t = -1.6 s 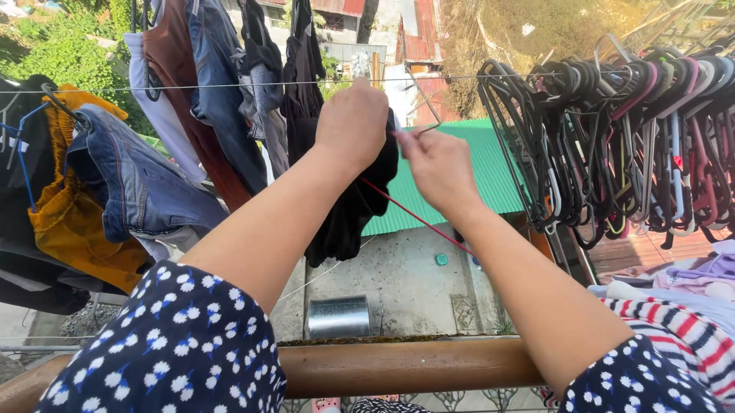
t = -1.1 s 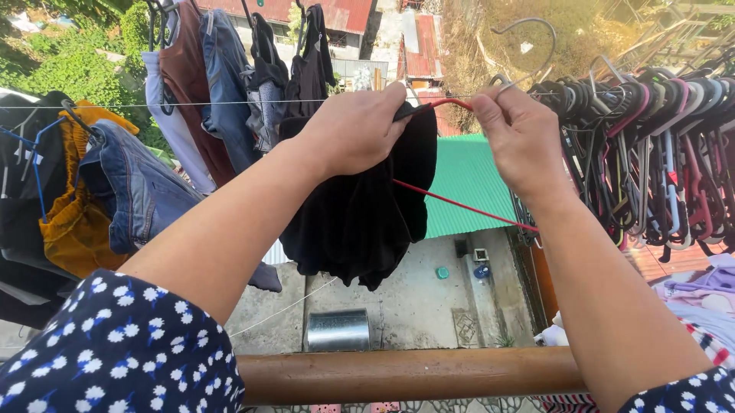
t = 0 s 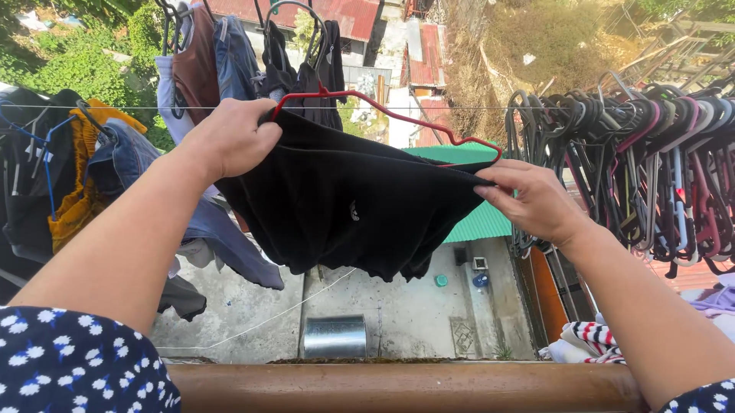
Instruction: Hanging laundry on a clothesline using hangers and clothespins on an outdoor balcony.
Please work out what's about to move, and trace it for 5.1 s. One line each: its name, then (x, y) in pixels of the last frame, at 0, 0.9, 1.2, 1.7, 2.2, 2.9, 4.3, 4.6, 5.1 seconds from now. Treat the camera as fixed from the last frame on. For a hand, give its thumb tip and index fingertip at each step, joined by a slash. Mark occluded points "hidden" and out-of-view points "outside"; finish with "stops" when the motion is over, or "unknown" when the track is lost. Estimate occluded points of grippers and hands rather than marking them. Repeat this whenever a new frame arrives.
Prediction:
black garment with white logo: (350, 197) (352, 203) (357, 216) (410, 235) (449, 248) (412, 247) (438, 238) (419, 208) (404, 202)
red wire hanger: (373, 120) (356, 120) (404, 143) (423, 162) (454, 163) (445, 174) (461, 132) (453, 122) (425, 129)
left hand: (271, 129)/(272, 135) (291, 102)/(255, 118) (359, 117)/(330, 120) (367, 167)/(364, 146) (384, 194)/(360, 146) (364, 127)/(368, 124) (386, 135)/(360, 138) (371, 118)/(338, 131) (350, 136)/(332, 142)
right hand: (482, 186)/(477, 176) (506, 194)/(518, 173) (426, 222)/(437, 210) (426, 149)/(419, 152) (459, 128)/(461, 147) (447, 159)/(439, 179) (469, 131)/(470, 147) (504, 188)/(504, 174) (482, 187)/(480, 163)

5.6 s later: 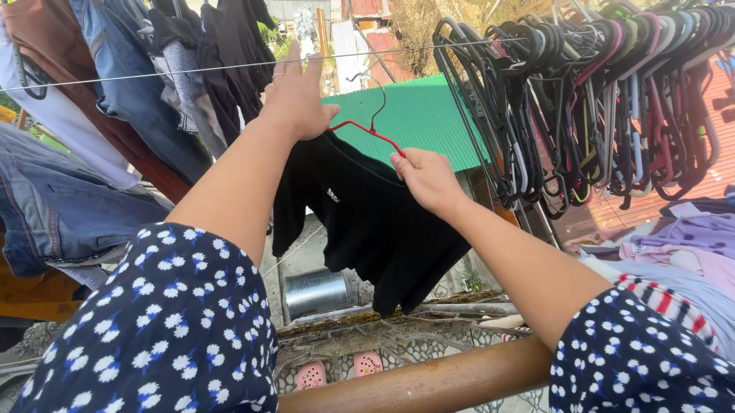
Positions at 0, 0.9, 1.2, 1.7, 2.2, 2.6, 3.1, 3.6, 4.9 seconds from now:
black garment with white logo: (373, 224) (346, 39) (347, 43) (340, 101) (342, 96) (314, 84) outside stops
red wire hanger: (370, 133) outside outside outside (322, 10) outside outside stops
red striped shorts: (666, 307) (666, 307) (666, 307) (666, 307) (666, 307) (666, 307) (666, 307) (666, 307) (487, 118)
left hand: (336, 115)/(317, 60) outside/(384, 13) outside outside outside (291, 28)/(296, 28) (453, 24)/(459, 33) (560, 255)/(543, 252) outside
right hand: (395, 154)/(402, 178) (368, 31)/(357, 26) (378, 18)/outside (362, 20)/(336, 4) (349, 31)/(326, 23) (342, 64)/(327, 58) (533, 164)/(527, 177) (653, 262)/(642, 258) (543, 65)/(541, 28)

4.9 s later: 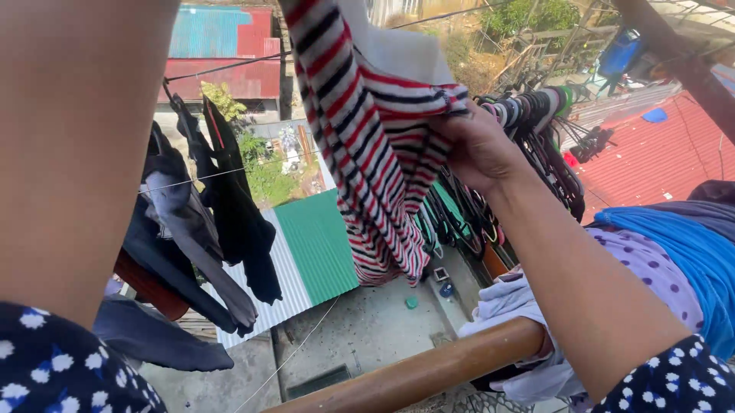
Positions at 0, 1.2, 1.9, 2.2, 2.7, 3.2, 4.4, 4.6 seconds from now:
red striped shorts: (379, 161) (298, 206) (332, 219) (332, 237) (346, 246) (307, 254) (285, 249) (269, 227)
thick black plastic hanger: hidden hidden (372, 147) (372, 147) (372, 147) (400, 150) (356, 193) (362, 93)
left hand: (335, 34)/(336, 32) (280, 145)/(289, 180) (267, 144)/(266, 137) (264, 179)/(272, 180) (306, 196)/(302, 190) (304, 202)/(296, 205) (311, 163)/(300, 158) (284, 121)/(279, 118)
right hand: (442, 127)/(435, 105) (376, 104)/(379, 102) (438, 181)/(444, 162) (406, 184)/(402, 181) (423, 201)/(433, 200) (435, 182)/(440, 176) (420, 172)/(420, 177) (380, 153)/(385, 151)

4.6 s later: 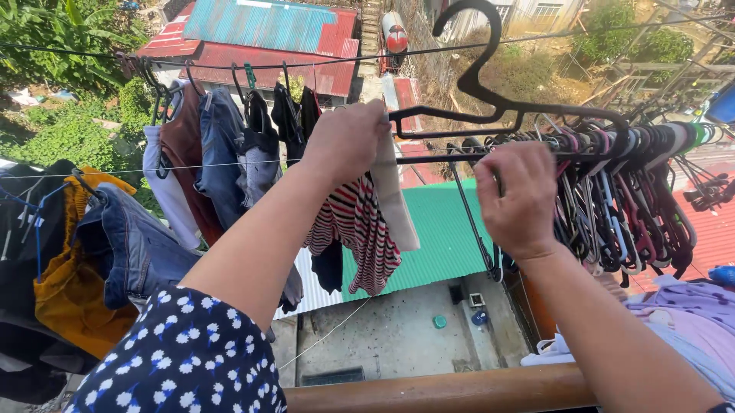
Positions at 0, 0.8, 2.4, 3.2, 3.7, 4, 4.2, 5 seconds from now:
black garment with white logo: (311, 120) (311, 120) (311, 120) (311, 120) (311, 120) (357, 136) (362, 161) (335, 175)
red wire hanger: (317, 101) (317, 101) (317, 101) (317, 101) (317, 101) (349, 115) (352, 131) (313, 124)
red striped shorts: (362, 218) (351, 231) (416, 27) (417, 148) (430, 147) (418, 152) (416, 148) (359, 168)
thick black plastic hanger: (500, 115) (357, 142) hidden (433, 100) (459, 100) (431, 102) (427, 99) (356, 115)
dark top on a hanger: (289, 126) (289, 126) (289, 126) (323, 139) (307, 188) (284, 163) stops
grey and black garment on a hanger: (260, 149) (260, 149) (260, 149) (260, 149) (277, 142) (271, 168) stops
left hand: (381, 128)/(376, 125) (276, 159)/(261, 164) (366, 32)/(338, 16) (364, 149)/(355, 155) (293, 182)/(286, 175) (334, 147)/(328, 146) (358, 173)/(342, 171) (330, 177)/(321, 176)
right hand: (467, 171)/(472, 170) (469, 199)/(472, 193) unknown

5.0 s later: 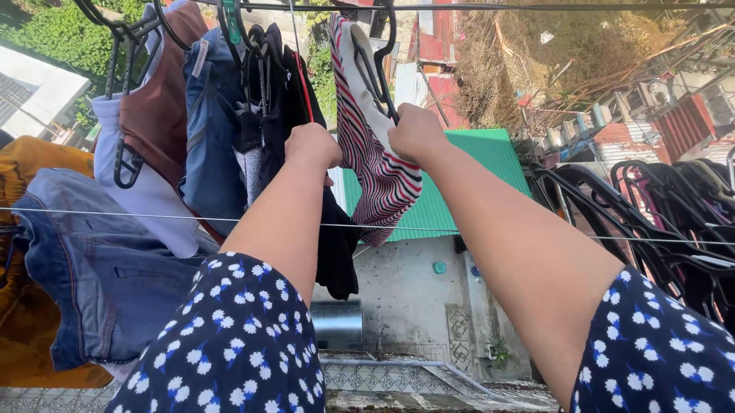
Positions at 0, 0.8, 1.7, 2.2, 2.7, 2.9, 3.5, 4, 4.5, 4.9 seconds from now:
black garment with white logo: (327, 218) outside stops
red wire hanger: (305, 98) (276, 144) stops
red striped shorts: (373, 155) outside stops
thick black plastic hanger: (379, 69) (336, 93) stops
lavender camisole: hidden outside outside outside outside outside (469, 327) (509, 325) (552, 356) (481, 370)
left hand: (332, 161)/(320, 155) (603, 189)/(593, 193) outside outside outside/(708, 9) (539, 72)/(483, 97) (492, 180)/(483, 191) (467, 241)/(484, 222) (402, 233)/(411, 216) (398, 217)/(393, 189)
right hand: (391, 127)/(399, 122) outside outside outside outside outside (545, 311)/(558, 225) (587, 168)/(586, 146) (727, 226)/(719, 209) (556, 337)/(560, 275)

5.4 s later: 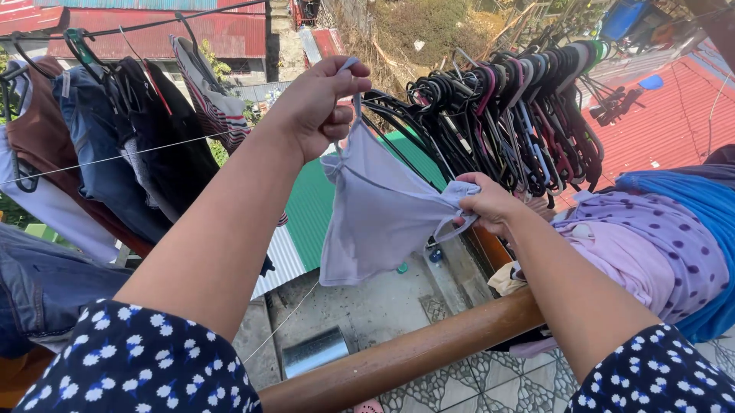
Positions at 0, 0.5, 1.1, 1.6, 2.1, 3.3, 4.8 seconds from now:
lavender camisole: (379, 212) (360, 219) (365, 230) (395, 237) (396, 254) (379, 262) (349, 253)
thin black plastic hanger: (402, 138) (402, 138) (402, 138) (402, 138) (402, 138) (421, 146) (481, 174)
left hand: (360, 80)/(364, 72) (278, 60)/(288, 57) (275, 103)/(284, 102) (335, 164)/(343, 167) (314, 185)/(322, 188) (404, 198)/(403, 193) (359, 179)/(358, 189)
right hand: (460, 208)/(456, 182) (440, 208)/(444, 207) (467, 208)/(465, 220) (492, 206)/(486, 210) (498, 208)/(488, 213) (427, 161)/(440, 156) (532, 171)/(567, 191)

